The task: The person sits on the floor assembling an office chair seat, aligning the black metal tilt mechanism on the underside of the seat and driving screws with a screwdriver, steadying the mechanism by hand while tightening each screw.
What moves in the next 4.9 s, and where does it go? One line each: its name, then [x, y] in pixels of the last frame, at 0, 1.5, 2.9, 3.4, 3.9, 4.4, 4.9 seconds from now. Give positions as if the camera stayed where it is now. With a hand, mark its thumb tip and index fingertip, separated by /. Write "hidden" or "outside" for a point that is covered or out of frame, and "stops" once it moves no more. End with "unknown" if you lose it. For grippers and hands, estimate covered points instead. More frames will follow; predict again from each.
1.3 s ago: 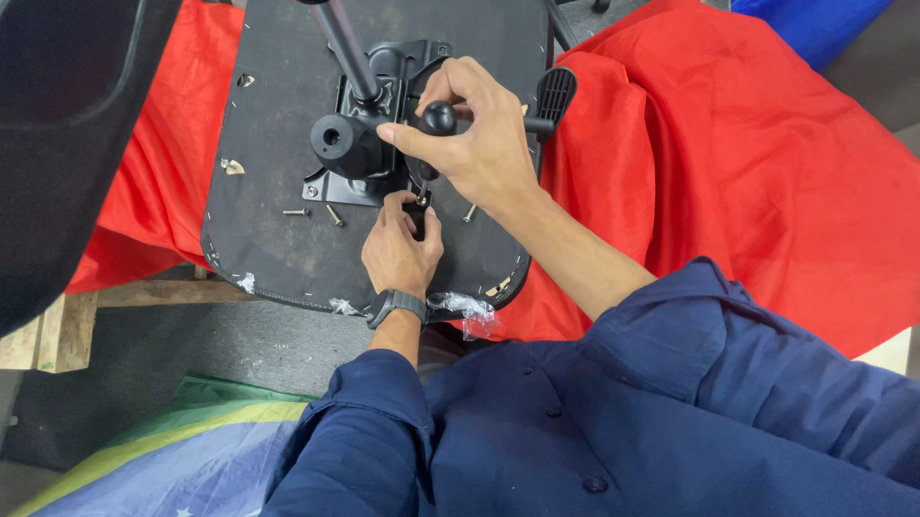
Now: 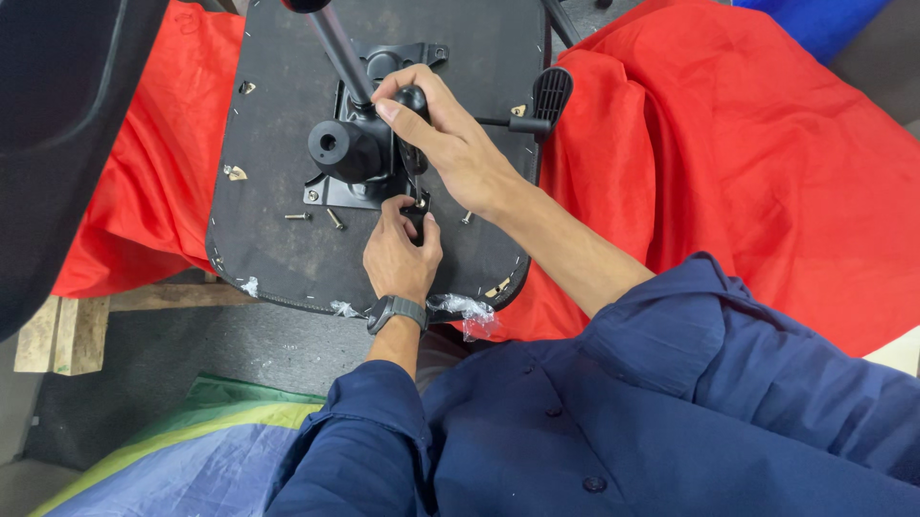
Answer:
black-handled screwdriver: [413, 126] [382, 146] [400, 140] [391, 176] [416, 172] [405, 153] [400, 143]
right hand: [384, 109]/[381, 108] [352, 155]/[354, 143] [370, 148]/[372, 125] [351, 201]/[380, 164] [376, 180]/[409, 161] [369, 164]/[384, 145] [369, 152]/[374, 142]

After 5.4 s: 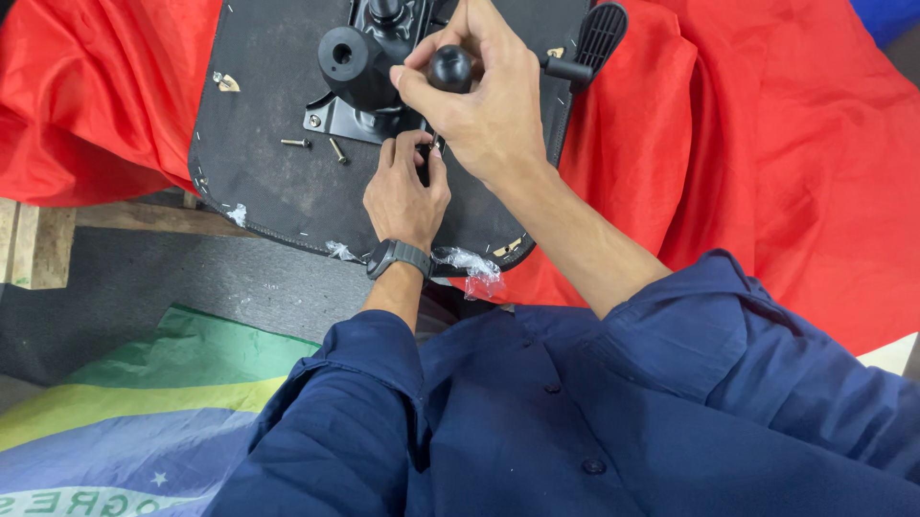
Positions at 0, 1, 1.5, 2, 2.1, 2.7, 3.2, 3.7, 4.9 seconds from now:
black-handled screwdriver: [450, 75] [426, 79] [459, 83] [456, 73] [460, 69] [444, 70] [441, 69] [452, 87] [451, 77]
right hand: [400, 67]/[448, 61] [381, 101]/[412, 70] [396, 73]/[437, 79] [386, 63]/[430, 75] [395, 60]/[436, 72] [381, 78]/[420, 70] [413, 67]/[408, 52] [401, 85]/[442, 77] [394, 83]/[447, 63]

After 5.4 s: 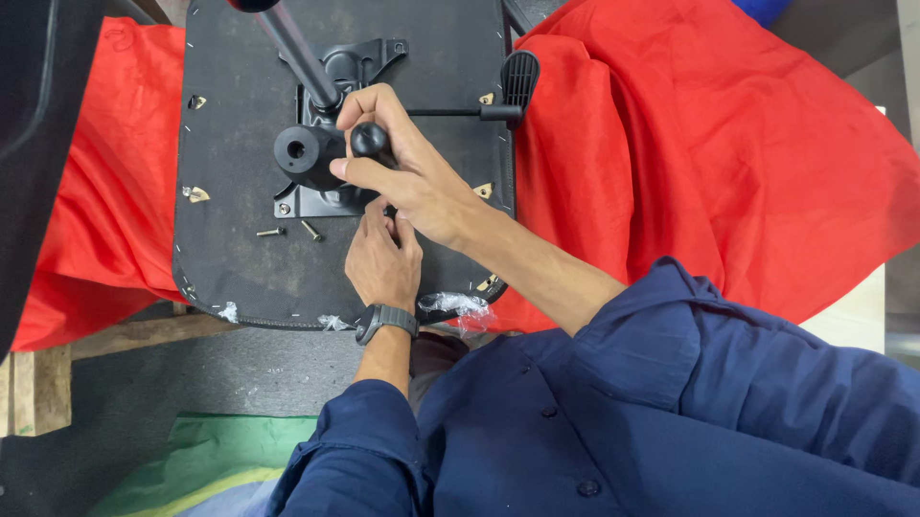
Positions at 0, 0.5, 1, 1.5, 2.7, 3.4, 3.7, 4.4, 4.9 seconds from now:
black-handled screwdriver: [372, 148] [391, 138] [463, 103] [507, 116] [536, 138] [563, 129] [565, 130] [579, 123] [577, 127]
metal screw: hidden hidden [407, 277] [405, 268] hidden [429, 228] [436, 231] [474, 194] [486, 201]
left hand: [402, 216]/[389, 200] [388, 214]/[366, 195] [367, 215]/[376, 208] [425, 267]/[389, 268] [425, 235]/[426, 225] [440, 234]/[427, 213] [448, 240]/[422, 216] [473, 202]/[462, 197] [485, 199]/[483, 194]
right hand: [337, 169]/[342, 133] [350, 153]/[393, 126] [431, 104]/[461, 75] [485, 133]/[501, 89] [513, 143]/[533, 117] [539, 135]/[558, 107] [542, 134]/[561, 106] [555, 127]/[578, 99] [555, 129]/[575, 104]

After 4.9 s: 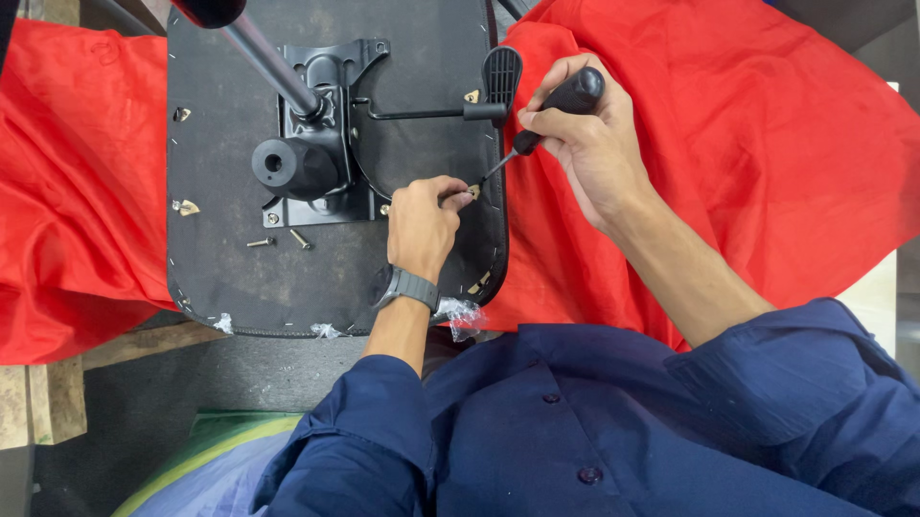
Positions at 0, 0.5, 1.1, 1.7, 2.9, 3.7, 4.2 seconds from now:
black-handled screwdriver: [555, 112] [556, 106] [558, 98] [560, 98] [527, 105] [519, 98] [507, 72]
metal screw: [469, 191] [473, 186] [479, 181] [471, 181] [476, 181] [485, 179] [485, 177]
left hand: [467, 189]/[465, 184] [489, 182]/[477, 180] [486, 184]/[474, 178] [473, 185]/[472, 180] [477, 181]/[474, 176] [471, 198]/[454, 181] [466, 198]/[452, 185]
right hand: [533, 115]/[552, 88] [528, 116]/[548, 83] [523, 100]/[547, 78] [523, 100]/[550, 79] [476, 103]/[518, 88] [463, 84]/[504, 70] [480, 65]/[484, 32]

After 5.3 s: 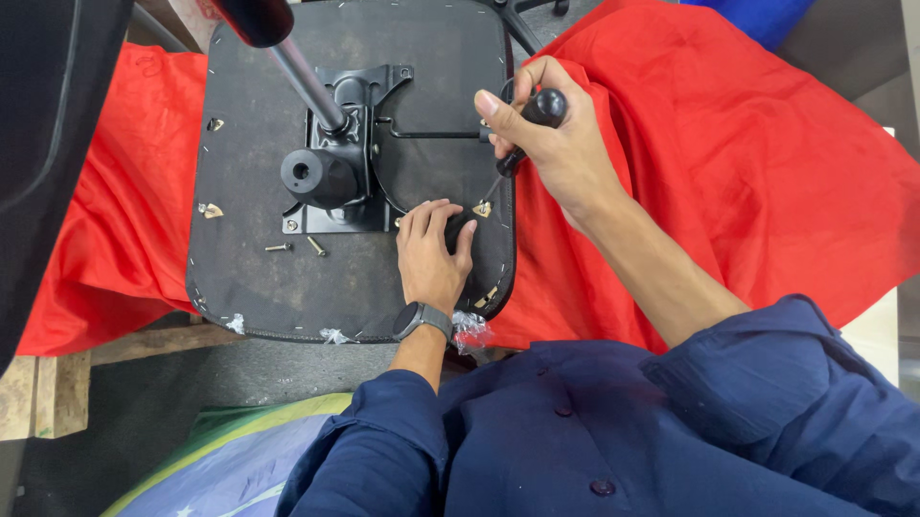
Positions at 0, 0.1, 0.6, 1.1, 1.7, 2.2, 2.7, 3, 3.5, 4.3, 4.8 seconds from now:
black-handled screwdriver: [529, 129] [522, 119] [532, 132] [510, 121] [508, 116] [517, 125] [513, 132] [528, 131] [500, 129] [507, 133] [531, 145]
right hand: [485, 101]/[520, 109] [494, 94]/[513, 89] [489, 107]/[538, 100] [475, 127]/[514, 96] [494, 80]/[481, 84] [478, 94]/[510, 94] [482, 141]/[525, 106] [486, 101]/[522, 103] [472, 144]/[480, 113] [483, 134]/[481, 100] [488, 125]/[527, 125]

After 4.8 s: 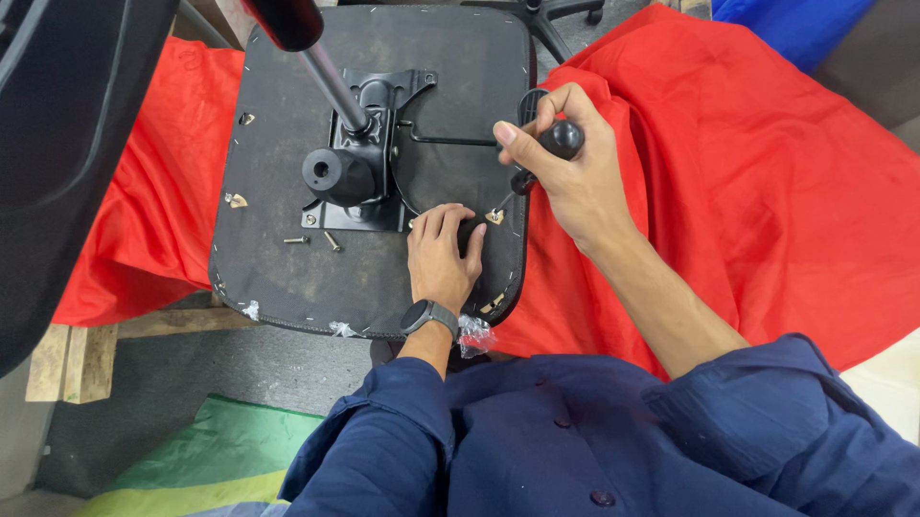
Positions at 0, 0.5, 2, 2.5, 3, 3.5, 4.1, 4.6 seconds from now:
black-handled screwdriver: [545, 155] [525, 142] [521, 146] [537, 165] [513, 143] [546, 162] [528, 144] [540, 151]
right hand: [502, 133]/[542, 135] [508, 130]/[508, 112] [509, 126]/[506, 109] [493, 138]/[532, 142] [492, 142]/[497, 111] [501, 135]/[546, 137] [498, 133]/[530, 130] [513, 117]/[534, 116]

